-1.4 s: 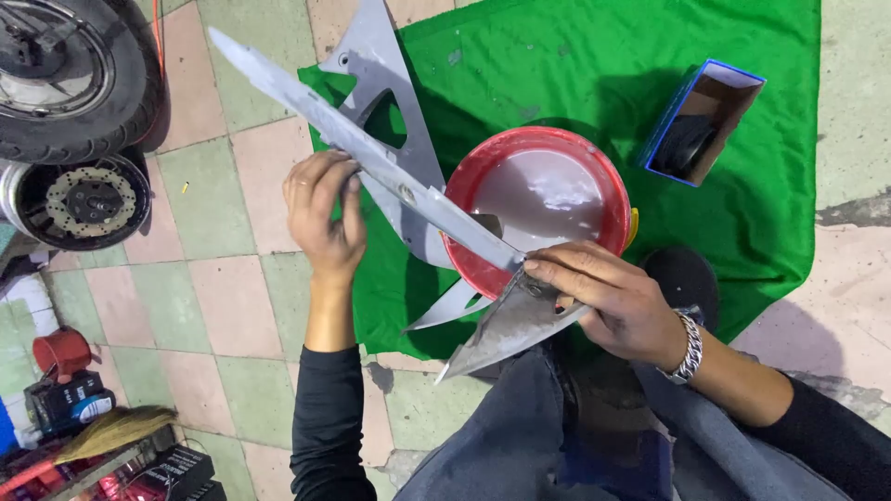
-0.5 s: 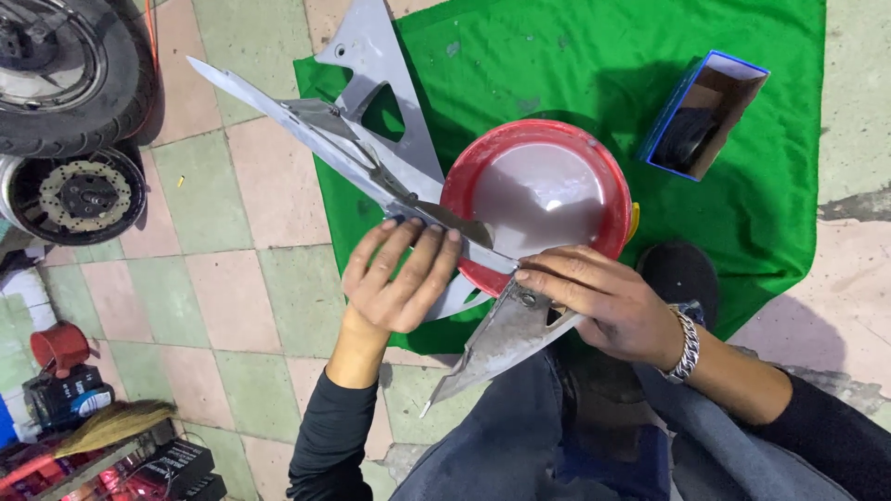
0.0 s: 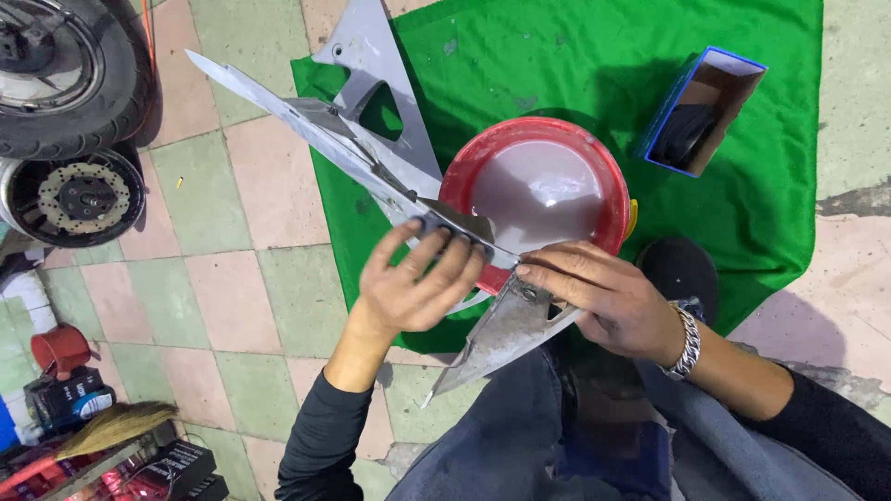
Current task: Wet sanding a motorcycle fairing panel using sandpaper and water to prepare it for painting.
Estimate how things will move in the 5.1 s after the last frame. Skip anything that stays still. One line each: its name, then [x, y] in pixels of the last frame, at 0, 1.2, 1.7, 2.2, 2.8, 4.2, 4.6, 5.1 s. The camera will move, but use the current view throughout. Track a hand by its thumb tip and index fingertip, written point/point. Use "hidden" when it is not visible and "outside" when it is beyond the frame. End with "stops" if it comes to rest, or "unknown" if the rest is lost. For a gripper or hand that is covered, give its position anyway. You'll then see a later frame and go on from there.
dark folded piece of sandpaper: [448, 234] [429, 216] [444, 231] [442, 231] [445, 231] [391, 202] [439, 231] [413, 218]
left hand: [471, 260]/[483, 256] [459, 249]/[465, 236] [469, 264]/[485, 248] [479, 263]/[488, 254] [471, 268]/[484, 256] [415, 262]/[427, 226] [467, 265]/[476, 258] [440, 264]/[452, 240]
right hand: [569, 312]/[523, 271] [566, 282]/[520, 266] [570, 286]/[523, 268] [564, 283]/[518, 267] [564, 286]/[518, 267] [557, 276]/[515, 270] [551, 283]/[516, 271] [551, 292]/[514, 269]

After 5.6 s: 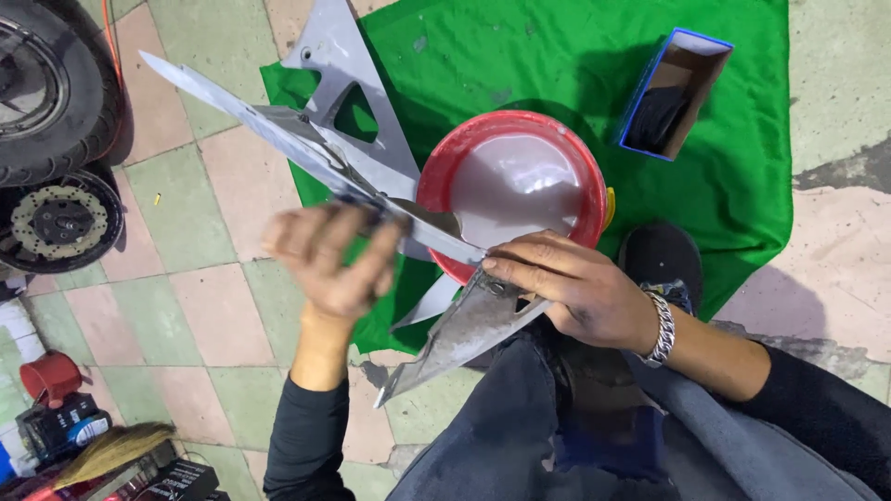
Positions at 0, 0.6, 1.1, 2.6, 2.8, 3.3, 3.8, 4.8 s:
dark folded piece of sandpaper: [362, 212] [412, 238] [355, 214] [363, 212] [432, 236] [385, 211] [388, 201] [409, 224]
left hand: [387, 271]/[398, 231] [437, 268]/[452, 261] [382, 231]/[398, 227] [395, 234]/[401, 217] [475, 261]/[488, 244] [414, 234]/[434, 223] [422, 250]/[431, 222] [435, 231]/[455, 241]
right hand: [533, 282]/[489, 268] [542, 291]/[492, 269] [531, 289]/[489, 265] [541, 271]/[513, 258] [544, 272]/[514, 260] [540, 276]/[509, 265] [538, 275]/[505, 264] [549, 283]/[502, 269]

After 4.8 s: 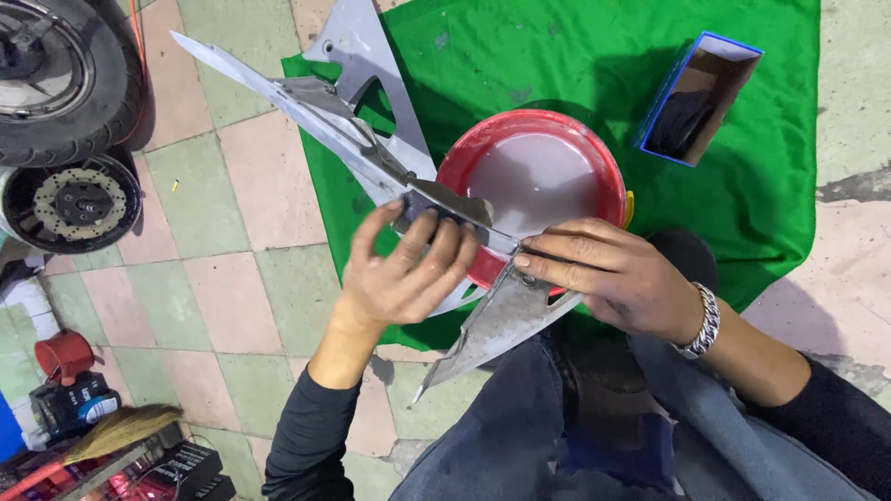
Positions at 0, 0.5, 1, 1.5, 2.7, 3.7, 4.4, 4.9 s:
large grey fairing panel with angled wing: [365, 159] [366, 158] [361, 160] [358, 169] [418, 189] [381, 242] [380, 257] [367, 254]
dark folded piece of sandpaper: [429, 217] [432, 225] [358, 208] [361, 210] [467, 226] [429, 304] [389, 290] [389, 294]
left hand: [455, 226]/[473, 237] [440, 245]/[465, 234] [370, 224]/[387, 205] [392, 218]/[399, 211] [489, 243]/[499, 230] [457, 332]/[430, 319] [414, 316]/[405, 306] [414, 321]/[401, 334]
right hand: [567, 282]/[520, 267] [573, 281]/[519, 267] [560, 280]/[518, 269] [560, 288]/[518, 270] [522, 272]/[516, 234] [459, 340]/[456, 312] [435, 329]/[433, 300] [432, 330]/[429, 306]

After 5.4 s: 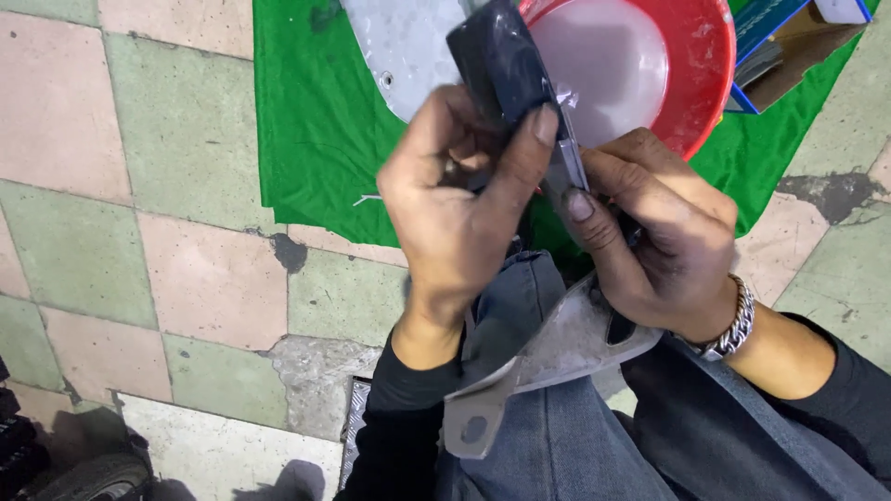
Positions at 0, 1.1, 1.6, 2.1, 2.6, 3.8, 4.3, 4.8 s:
large grey fairing panel with angled wing: [536, 77] [502, 35] [501, 37] [519, 51] [508, 50] [490, 60] [492, 59] outside
dark folded piece of sandpaper: [501, 67] [519, 110] [523, 113] [462, 145] [514, 142] [491, 161] [512, 211] [522, 223]
left hand: [545, 121]/[515, 132] [553, 168]/[531, 149] [552, 166]/[525, 166] [487, 145]/[478, 121] [539, 161]/[494, 104] [520, 127]/[500, 112] [538, 168]/[526, 163] [564, 165]/[556, 168]
right hand: [577, 195]/[566, 165] [575, 199]/[566, 168] [574, 194]/[565, 171] [582, 194]/[579, 173] [573, 200]/[567, 173] [574, 212]/[547, 178] [600, 228]/[550, 174] [622, 225]/[566, 175]

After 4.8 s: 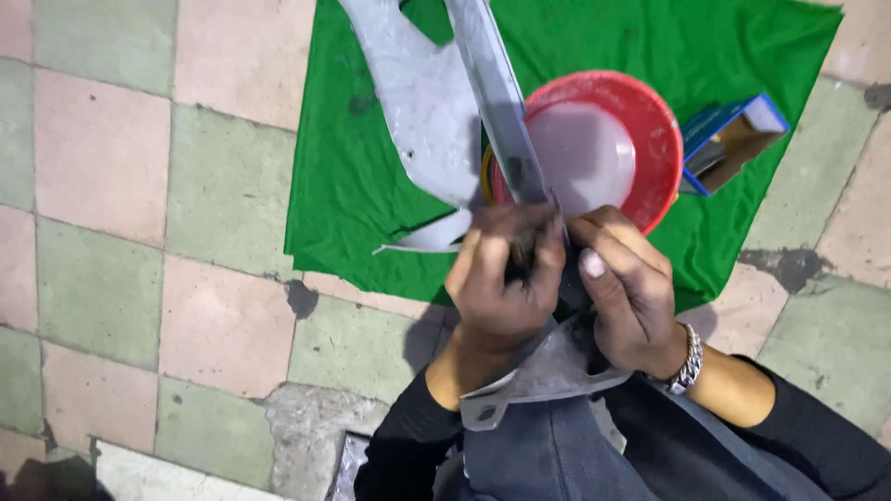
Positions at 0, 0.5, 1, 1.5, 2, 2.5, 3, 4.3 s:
large grey fairing panel with angled wing: [501, 111] [511, 101] [504, 101] [514, 85] [529, 71] [526, 84] [537, 79] [546, 78]
dark folded piece of sandpaper: [526, 250] [510, 236] [528, 225] [535, 216] [540, 188] [550, 213] [565, 241] [576, 281]
left hand: [555, 213]/[549, 215] [497, 182]/[495, 173] [556, 185]/[552, 181] [563, 183]/[561, 176] [537, 135]/[534, 124] [581, 173]/[577, 159] [593, 210]/[580, 202] [607, 276]/[589, 256]
right hand: [595, 257]/[556, 225] [618, 244]/[573, 227] [606, 246]/[578, 227] [611, 247]/[581, 236] [625, 238]/[596, 204] [633, 243]/[592, 196] [643, 238]/[603, 193] [662, 230]/[605, 189]

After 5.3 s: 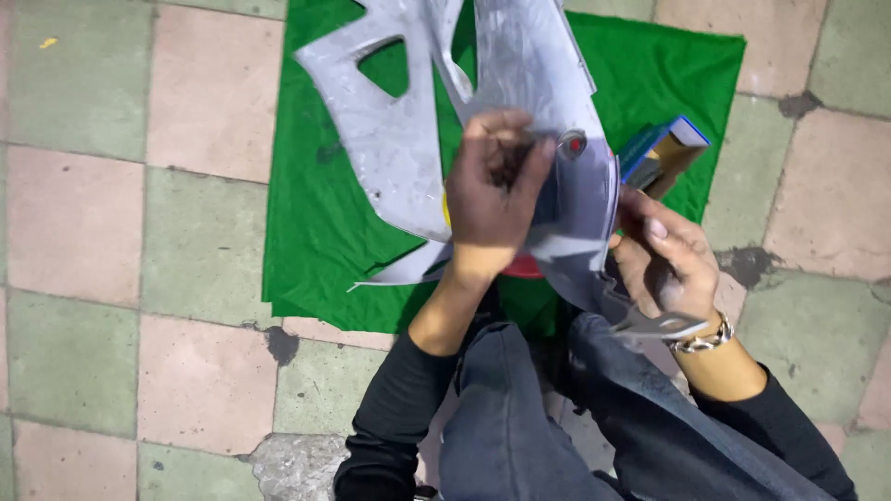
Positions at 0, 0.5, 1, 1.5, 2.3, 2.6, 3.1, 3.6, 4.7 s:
large grey fairing panel with angled wing: [536, 104] [572, 137] [567, 141] [568, 105] [550, 118] [551, 112] stops
dark folded piece of sandpaper: [536, 181] [592, 207] [583, 209] [591, 182] [533, 210] [516, 219] [557, 186] [554, 196] [566, 169]
left hand: [544, 143]/[525, 122] [604, 177]/[591, 164] [592, 182]/[577, 170] [597, 150]/[580, 137] [501, 228]/[495, 212] [528, 217]/[512, 216] [560, 183]/[556, 162] [561, 224]/[571, 188] [565, 180]/[574, 174]
right hand: [650, 235]/[620, 195] [657, 246]/[631, 205] [643, 255]/[630, 209] [655, 292]/[655, 200] [648, 216]/[645, 175] [626, 216]/[631, 221] [622, 213]/[631, 215] stops

